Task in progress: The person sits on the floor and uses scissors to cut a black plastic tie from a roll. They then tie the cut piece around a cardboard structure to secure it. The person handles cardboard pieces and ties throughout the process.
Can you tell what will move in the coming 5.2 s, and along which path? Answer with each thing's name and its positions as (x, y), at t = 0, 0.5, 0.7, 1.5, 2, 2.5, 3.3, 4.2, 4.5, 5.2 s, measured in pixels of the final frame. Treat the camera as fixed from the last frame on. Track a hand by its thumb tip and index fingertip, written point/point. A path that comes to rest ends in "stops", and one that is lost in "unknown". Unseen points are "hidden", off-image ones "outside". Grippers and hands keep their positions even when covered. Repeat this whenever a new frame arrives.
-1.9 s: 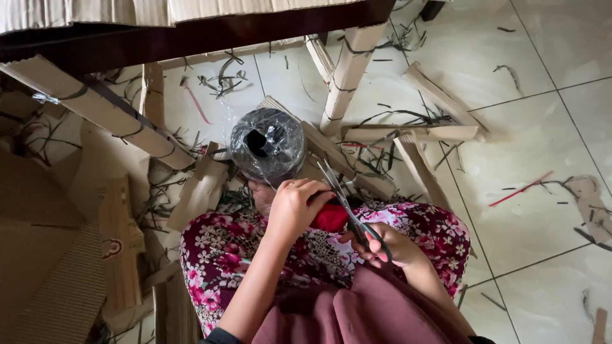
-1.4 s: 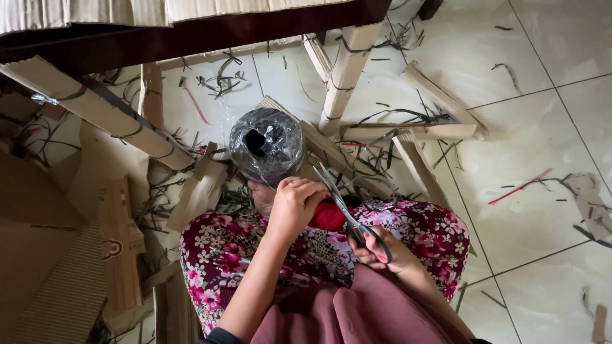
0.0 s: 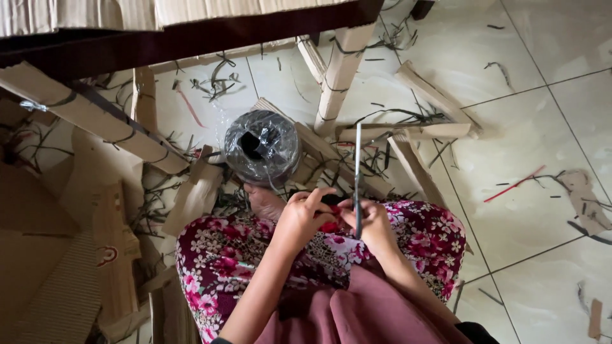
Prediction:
black-handled scissors: (358, 189) (425, 170) (481, 137) (427, 162) (412, 181) (358, 195) (362, 188) (347, 215) (349, 215) (320, 210)
plastic-wrapped roll of black tie: (262, 147) (262, 147) (262, 147) (262, 147) (262, 147) (262, 147) (262, 147) (265, 145) (272, 146) (145, 296)
black plastic tie strip: (335, 206) (346, 204) (362, 182) (350, 185) (345, 215) (328, 208) (331, 216) hidden hidden hidden
left hand: (334, 215)/(334, 192) (313, 208)/(313, 205) (294, 205)/(293, 199) (305, 201)/(303, 197) (317, 222)/(315, 218) (333, 224)/(335, 219) (308, 215)/(313, 210) (260, 149)/(233, 169) (257, 167)/(237, 161) outside/(94, 337)
right hand: (338, 214)/(342, 212) (401, 192)/(404, 188) (460, 155)/(464, 156) (430, 166)/(425, 164) (409, 195)/(406, 194) (341, 210)/(343, 222) (355, 205)/(356, 204) (345, 239)/(346, 231) (347, 237)/(347, 231) (328, 237)/(326, 228)

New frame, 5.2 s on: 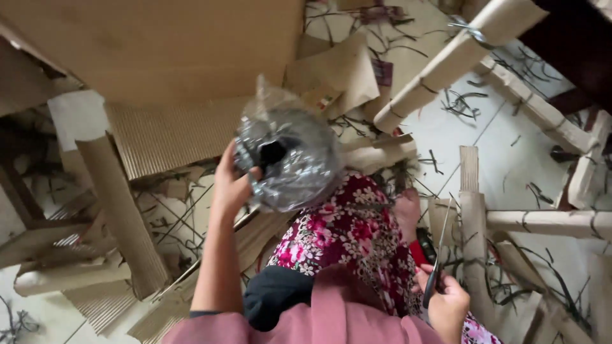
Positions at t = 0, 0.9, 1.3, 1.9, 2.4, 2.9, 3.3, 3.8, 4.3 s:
black-handled scissors: (439, 256) (415, 248) (450, 278) (408, 256) (414, 253) (450, 265) (443, 277) hidden hidden
plastic-wrapped roll of black tie: (289, 158) (209, 175) stops
black plastic tie strip: hidden hidden hidden hidden (440, 171) (481, 192) (440, 204) (401, 200) (404, 189)
left hand: (254, 177)/(240, 140) (295, 198)/(302, 173) (350, 187)/(359, 182) (389, 160)/(373, 151) (455, 158)/(459, 156) (500, 182)/(501, 186) (452, 175)/(451, 179) (391, 178)/(396, 184) (386, 175)/(394, 179)
right hand: (421, 277)/(423, 270) (404, 271)/(406, 260) (435, 296)/(438, 290) (407, 272)/(413, 268) (409, 271)/(415, 264) (437, 276)/(435, 283) (439, 288)/(444, 293) (446, 250)/(443, 254) (410, 209)/(410, 207)

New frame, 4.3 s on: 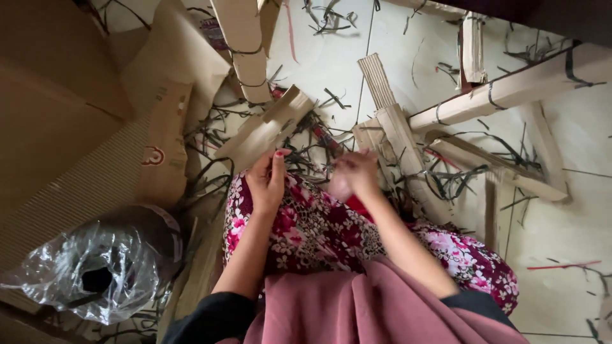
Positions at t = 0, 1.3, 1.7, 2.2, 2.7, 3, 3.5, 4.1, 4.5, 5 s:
black plastic tie strip: (304, 158) (293, 158) (322, 176) (405, 188) (480, 211) (485, 209) (497, 221) (490, 224) (496, 221) (488, 222)
left hand: (278, 155)/(290, 153) (266, 158)/(279, 159) (289, 169)/(297, 163) (339, 189)/(351, 180) (476, 217)/(474, 205) (480, 229)/(487, 226) (498, 233)/(506, 244) (487, 241)/(483, 243) (489, 240)/(481, 235) (491, 244)/(482, 239)
right hand: (336, 162)/(336, 159) (355, 136)/(356, 134) (396, 195)/(389, 186) (447, 174)/(448, 163) (461, 216)/(483, 182) (479, 233)/(495, 193) (490, 252)/(492, 216) (477, 252)/(497, 215) (495, 245)/(497, 242) (495, 247)/(494, 243)

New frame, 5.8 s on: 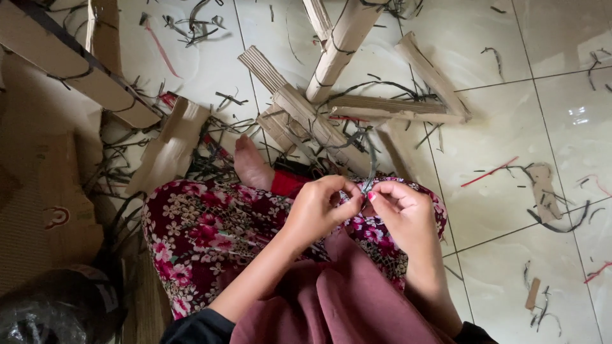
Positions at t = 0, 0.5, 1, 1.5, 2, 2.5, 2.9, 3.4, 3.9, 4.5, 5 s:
black plastic tie strip: (369, 182) (371, 180) (363, 184) (341, 193) (350, 189) (367, 189) (351, 187) (336, 169) (355, 192) (334, 176) (343, 170)
left hand: (359, 204)/(355, 200) (358, 200)/(357, 196) (339, 179)/(346, 178) (300, 151)/(304, 157) (348, 262)/(347, 170) (368, 192)/(358, 204) (304, 149)/(316, 158) (252, 137)/(279, 156) (335, 163)/(346, 176) (263, 143)/(271, 150) (222, 144)/(234, 156)
right hand: (374, 197)/(369, 195) (371, 199)/(368, 198) (411, 186)/(402, 188) (365, 213)/(372, 183) (370, 194)/(371, 213) (358, 211)/(368, 225) (436, 184)/(418, 196) (398, 184)/(398, 184) (400, 210)/(377, 205) (390, 187)/(416, 191) (448, 176)/(449, 184)

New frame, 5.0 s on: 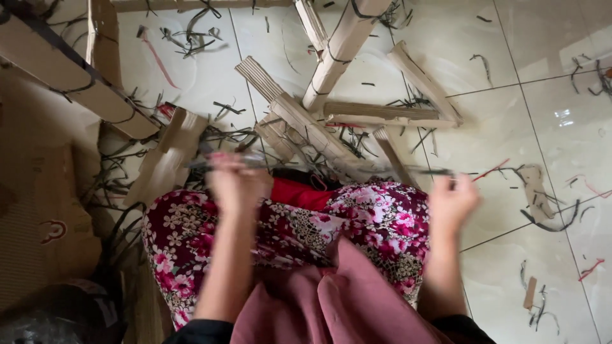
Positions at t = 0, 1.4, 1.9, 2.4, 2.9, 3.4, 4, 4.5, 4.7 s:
black plastic tie strip: (339, 170) (383, 185) (378, 176) (346, 173) (369, 197) (308, 186) (352, 187) (354, 180) (360, 168)
left hand: (217, 146)/(230, 158) (353, 182)/(363, 185) (348, 187)/(341, 173) (278, 147)/(290, 161) (323, 221)/(324, 222) (276, 149)/(290, 153) (331, 188)/(333, 205) (348, 174)/(352, 196) (325, 158)/(350, 168)
right hand: (444, 173)/(445, 182) (454, 163)/(448, 173) (413, 176)/(424, 173) (393, 197)/(406, 188) (431, 167)/(432, 174) (388, 190)/(375, 179) (421, 144)/(417, 168) (362, 179)/(360, 162) (382, 166)/(381, 160)

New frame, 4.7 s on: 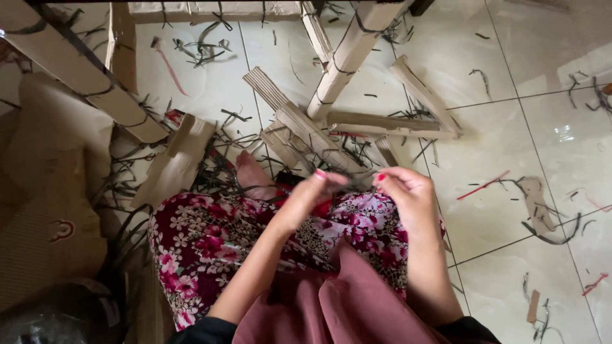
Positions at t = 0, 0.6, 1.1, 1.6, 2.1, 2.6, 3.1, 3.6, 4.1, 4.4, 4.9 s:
black plastic tie strip: (356, 178) (363, 175) (370, 193) (372, 192) (371, 192) (371, 191) (370, 194) (366, 195) (364, 196) (360, 194) (363, 191)
left hand: (321, 167)/(346, 178) (367, 185)/(368, 174) (364, 186)/(366, 181) (362, 190)/(368, 188) (363, 189)/(369, 190) (365, 193)/(367, 190) (362, 194)/(364, 194) (357, 194)/(360, 196) (360, 193)/(357, 195) (355, 198)/(352, 195) (362, 199)/(358, 190)
right hand: (376, 176)/(376, 170) (366, 193)/(367, 196) (372, 195)/(368, 204) (382, 188)/(377, 188) (378, 192)/(375, 188) (376, 192)/(375, 184) (377, 194)/(374, 187) (372, 196)/(372, 194) (373, 199)/(369, 197) (364, 191)/(365, 188) (370, 193)/(367, 192)

